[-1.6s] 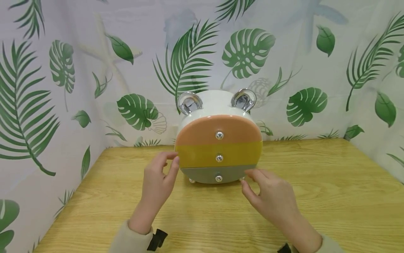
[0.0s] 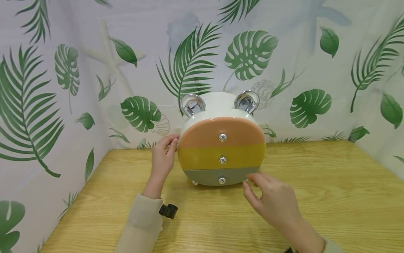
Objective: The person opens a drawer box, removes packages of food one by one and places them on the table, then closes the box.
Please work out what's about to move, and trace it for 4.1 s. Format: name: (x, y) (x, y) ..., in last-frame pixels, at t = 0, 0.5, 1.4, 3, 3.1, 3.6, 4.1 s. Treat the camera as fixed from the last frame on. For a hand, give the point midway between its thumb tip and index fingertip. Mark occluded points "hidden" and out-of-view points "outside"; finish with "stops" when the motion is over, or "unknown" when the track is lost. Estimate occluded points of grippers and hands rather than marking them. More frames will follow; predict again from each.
right hand: (249, 178) (245, 174) (232, 142) (225, 135) stops

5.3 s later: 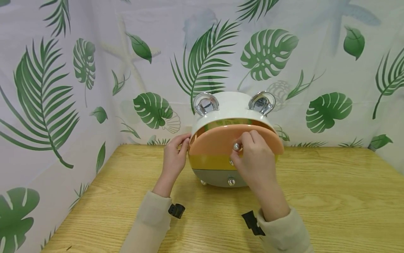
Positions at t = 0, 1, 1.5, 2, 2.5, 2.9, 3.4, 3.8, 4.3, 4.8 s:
orange drawer with silver knob: (235, 140) (237, 143) (238, 145) (238, 147) (239, 149) (239, 150) (240, 151) (240, 152) (240, 154) (240, 156)
right hand: (241, 147) (243, 153) (244, 155) (245, 159) (246, 161) (247, 165) (247, 167) (248, 169) (246, 172) (246, 175)

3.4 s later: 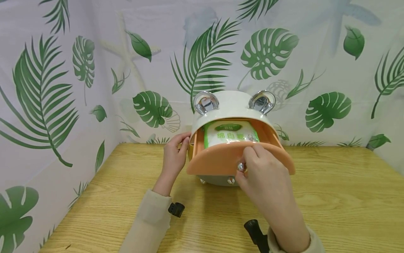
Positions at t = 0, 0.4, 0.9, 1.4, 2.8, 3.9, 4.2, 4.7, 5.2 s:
orange drawer with silver knob: (240, 150) (240, 152) (240, 153) (240, 155) (240, 158) stops
right hand: (247, 166) (248, 168) (246, 171) (246, 174) (245, 177) (248, 170) (258, 160) (265, 141) (257, 138)

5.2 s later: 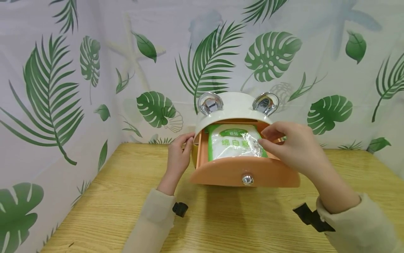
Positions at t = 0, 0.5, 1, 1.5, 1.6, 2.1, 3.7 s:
green and white sugar bag: (236, 143) (236, 143) (236, 143) (234, 142) (233, 142) (232, 141) (240, 135)
right hand: (261, 139) (261, 144) (262, 153) (259, 155) (257, 155) (251, 150) (252, 129)

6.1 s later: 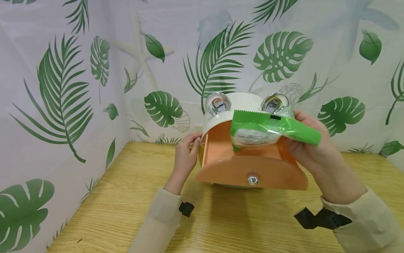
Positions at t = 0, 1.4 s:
green and white sugar bag: (268, 130) (310, 127)
right hand: (282, 118) (332, 115)

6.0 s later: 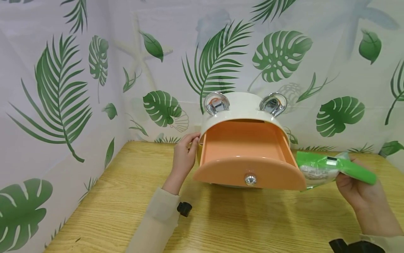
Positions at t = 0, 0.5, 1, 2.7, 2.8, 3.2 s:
green and white sugar bag: hidden hidden (323, 178) hidden (320, 191) (320, 193)

